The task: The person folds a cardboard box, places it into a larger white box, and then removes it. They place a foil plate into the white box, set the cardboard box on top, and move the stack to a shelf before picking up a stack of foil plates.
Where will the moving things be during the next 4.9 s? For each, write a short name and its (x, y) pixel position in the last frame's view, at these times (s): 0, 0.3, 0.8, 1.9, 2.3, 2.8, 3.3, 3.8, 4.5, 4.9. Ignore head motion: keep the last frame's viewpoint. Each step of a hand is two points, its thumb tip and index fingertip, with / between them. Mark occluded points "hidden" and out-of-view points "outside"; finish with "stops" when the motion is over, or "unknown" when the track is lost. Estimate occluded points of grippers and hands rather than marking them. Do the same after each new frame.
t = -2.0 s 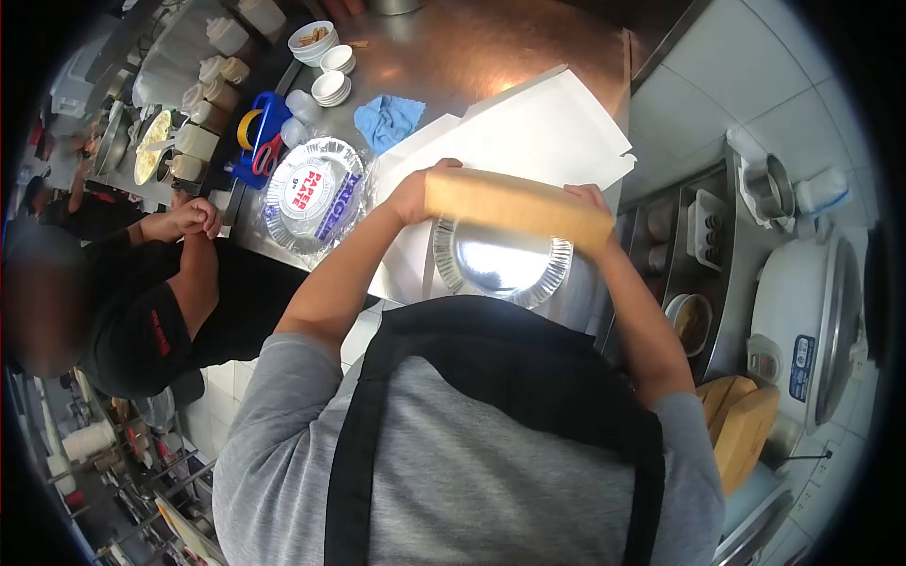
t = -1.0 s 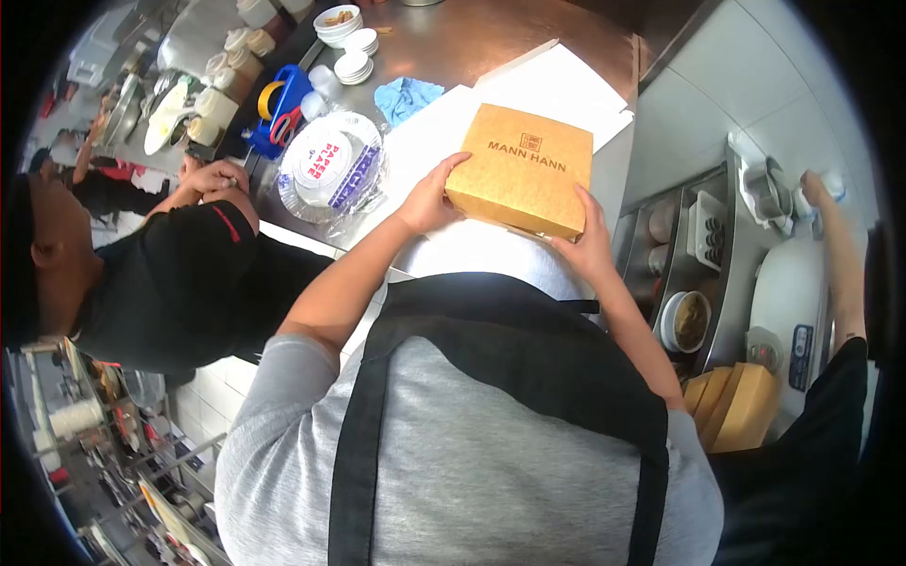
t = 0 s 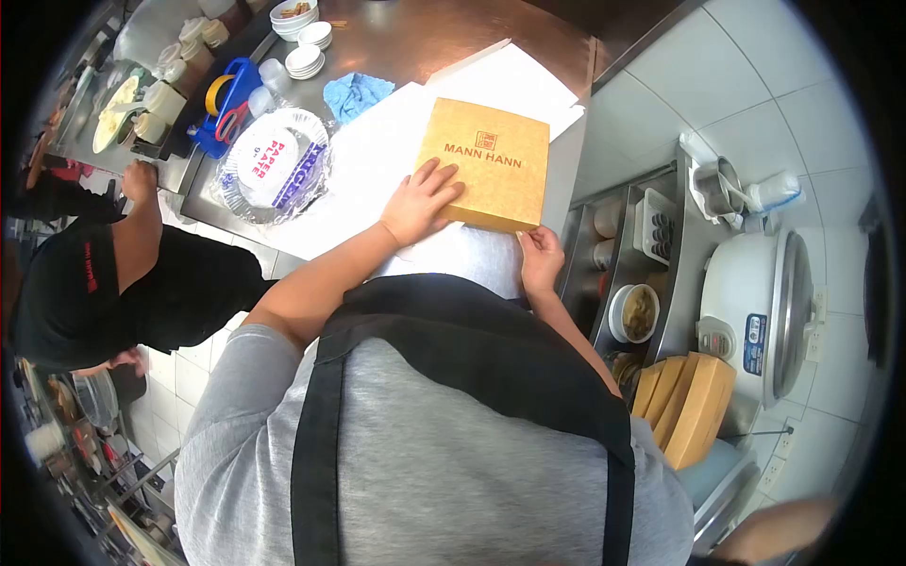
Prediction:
left hand: (447, 218)/(462, 186) (449, 221)/(463, 190) (468, 210)/(477, 164) (453, 213)/(485, 170) (458, 217)/(483, 173) (464, 219)/(486, 186) (453, 213)/(477, 172) (452, 228)/(477, 184) stops
right hand: (520, 232)/(527, 230) (519, 233)/(526, 230) (523, 198)/(545, 171) (515, 226)/(525, 220) (522, 231)/(531, 225) (527, 228)/(541, 219) (518, 226)/(538, 216) (530, 217)/(539, 216) (530, 200)/(516, 209) (532, 212)/(523, 218)

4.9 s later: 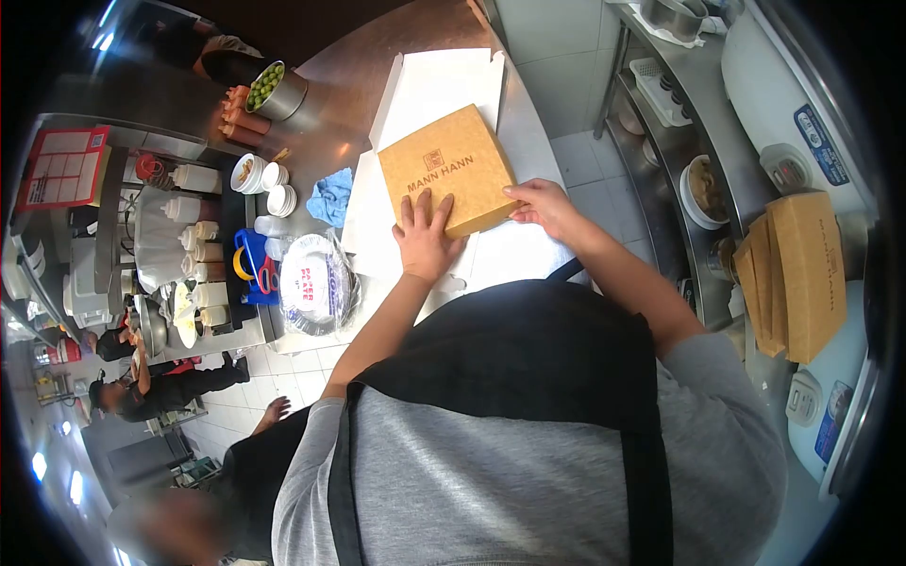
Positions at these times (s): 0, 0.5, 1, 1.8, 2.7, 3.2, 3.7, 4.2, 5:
brown Mann Hann cardboard box: (446, 171) (448, 172) (444, 173) (449, 197) (428, 262) (456, 252) (437, 267) (431, 284) (439, 274)
left hand: (458, 240)/(447, 198) (462, 244)/(450, 198) (449, 204)/(420, 169) (351, 159)/(367, 158) (394, 252)/(417, 240) (399, 277)/(389, 256) (375, 281)/(382, 265) (378, 287)/(384, 271) (384, 263)/(385, 254)
right hand: (505, 187)/(509, 194) (510, 214)/(516, 197) (479, 172)/(481, 133) (438, 122)/(467, 92) (459, 266)/(423, 208) (471, 245)/(415, 253) (437, 261)/(407, 233) (422, 276)/(403, 248) (440, 247)/(426, 235)

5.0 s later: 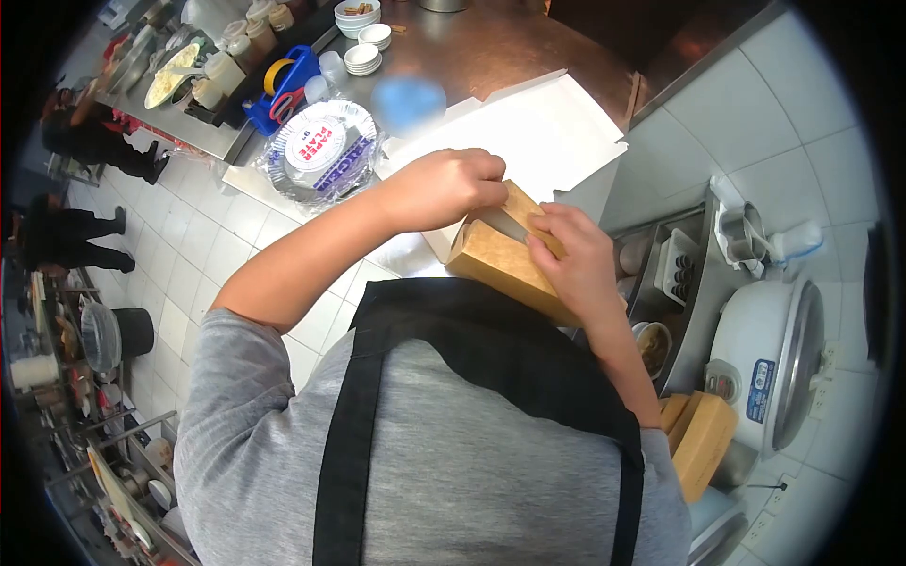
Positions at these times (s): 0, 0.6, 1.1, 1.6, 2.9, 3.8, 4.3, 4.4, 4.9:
brown Mann Hann cardboard box: (515, 255) (498, 248) (505, 241) (511, 256) (549, 268) (543, 271) (530, 241) (538, 230) (529, 214)
left hand: (477, 203)/(489, 199) (504, 191)/(523, 177) (457, 248)/(440, 207) (499, 254)/(492, 218) (527, 244)/(537, 230) (524, 241)/(525, 171) (494, 234)/(506, 194) (467, 241)/(485, 200) (421, 171)/(433, 176)
right hand: (535, 238)/(536, 220) (534, 215)/(539, 200) (541, 209)/(551, 191) (549, 221)/(553, 199) (553, 211)/(560, 198) (534, 235)/(542, 201) (563, 223)/(580, 193) (577, 210)/(591, 185) (583, 246)/(571, 226)

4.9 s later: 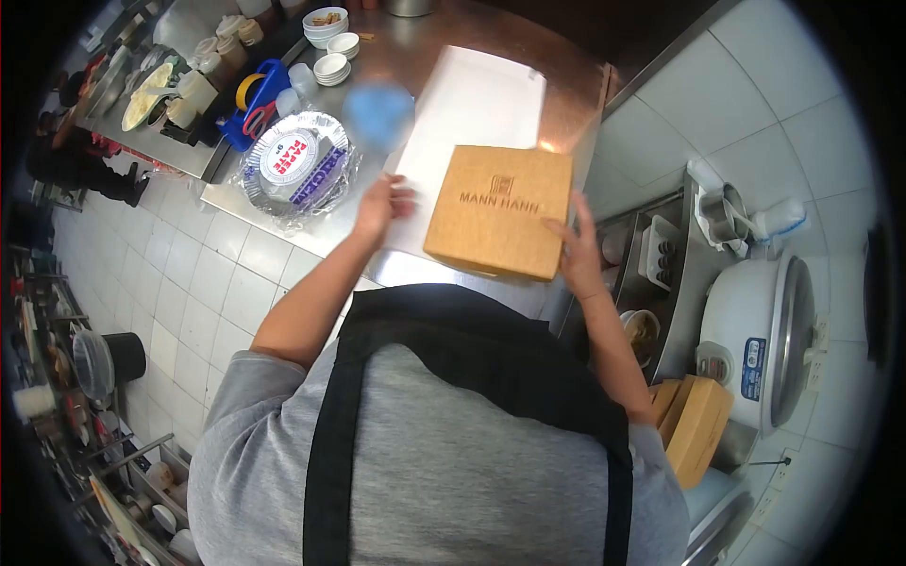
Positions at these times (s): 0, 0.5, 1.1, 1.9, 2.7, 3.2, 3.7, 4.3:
brown Mann Hann cardboard box: (500, 211) (504, 215) (575, 256) (716, 437) stops
unfolded cardboard box with white interior: (467, 134) (461, 130) (461, 130) (484, 175) (468, 157) (461, 161) (474, 191) (477, 192)
left hand: (394, 177)/(406, 180) (468, 216)/(462, 166) (450, 222)/(450, 217) (445, 278)/(472, 251) (437, 237)/(448, 218) (451, 239)/(454, 205) (406, 272)/(411, 269) (404, 291)/(395, 282)
right hand: (560, 239)/(546, 220) (527, 232)/(554, 203) (524, 284)/(533, 263) (687, 510)/(693, 522) (463, 281)/(479, 244) (558, 268)/(551, 244) (481, 270)/(464, 263) (424, 270)/(422, 267)

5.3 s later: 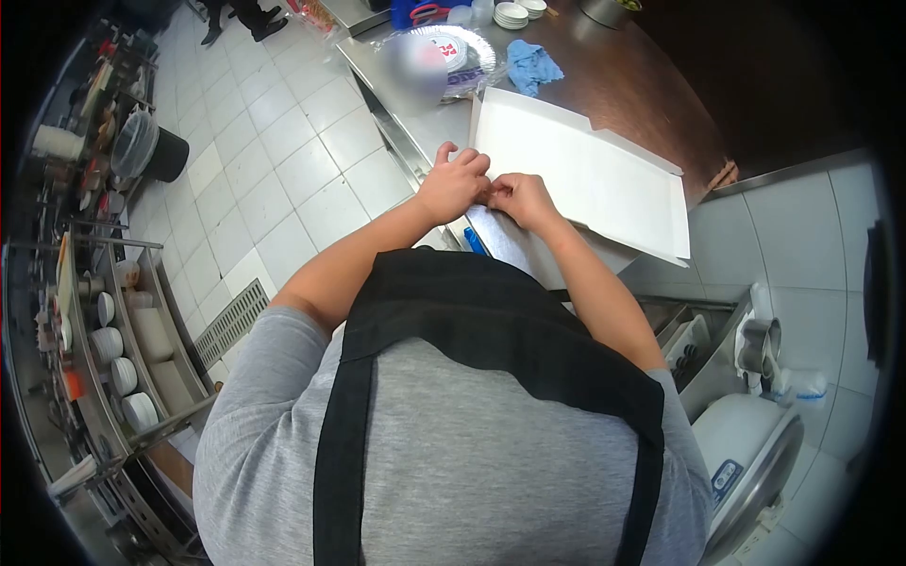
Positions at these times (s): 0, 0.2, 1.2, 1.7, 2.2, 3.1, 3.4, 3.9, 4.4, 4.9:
unfolded cardboard box with white interior: (580, 173) (586, 175) (644, 186) (637, 177) (636, 178) (621, 210) (613, 150) (619, 138) (624, 146) (621, 152)
left hand: (481, 194)/(476, 190) (469, 165)/(478, 152) (595, 248)/(596, 245) (599, 254)/(599, 251) (601, 254)/(600, 253) (532, 123)/(562, 152) (516, 176)/(556, 163) (556, 169)/(573, 151) (565, 189)/(584, 161) (535, 156)/(565, 146)
right hand: (494, 205)/(494, 196) (528, 224)/(525, 227) (599, 273)/(603, 275) (606, 278)/(607, 283) (611, 280)/(615, 286) (688, 320)/(690, 313) (639, 218)/(650, 183) (589, 216)/(604, 218) (577, 208)/(604, 211) (614, 253)/(629, 241)

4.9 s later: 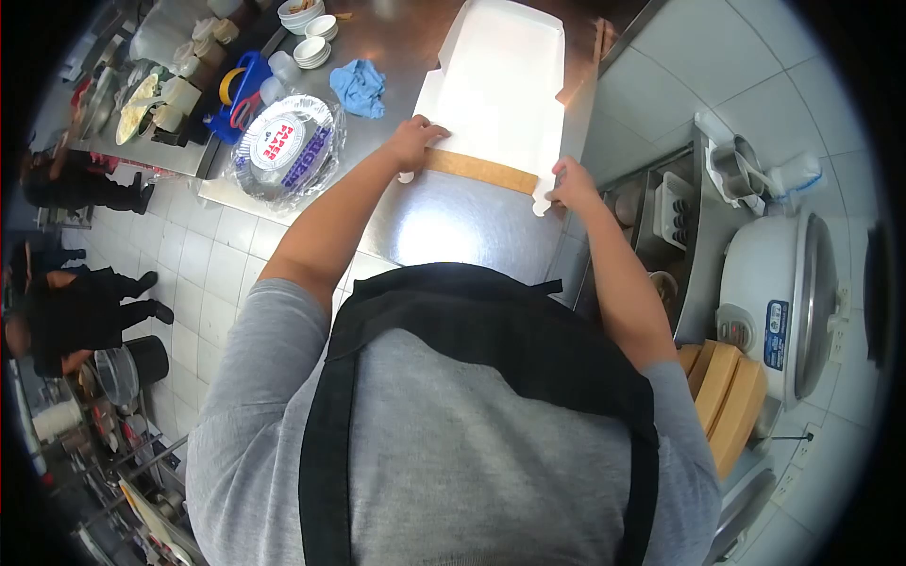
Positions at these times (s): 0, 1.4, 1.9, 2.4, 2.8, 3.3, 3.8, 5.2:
unfolded cardboard box with white interior: (493, 102) (458, 106) (455, 107) (476, 107) (477, 106) (489, 111) (497, 118) (491, 157)
left hand: (423, 165)/(442, 135) (485, 198)/(487, 191) (484, 194)/(488, 186) (487, 190)/(488, 188) (370, 156)/(398, 136) (416, 168)/(412, 161) (417, 168)/(414, 165) (296, 182)/(294, 169)
right hand: (551, 194)/(557, 173) (507, 196)/(514, 194) (508, 192)/(514, 188) (508, 197)/(503, 180) (506, 188)/(507, 168) (443, 174)/(443, 171) (443, 176)/(444, 173) (466, 203)/(466, 192)

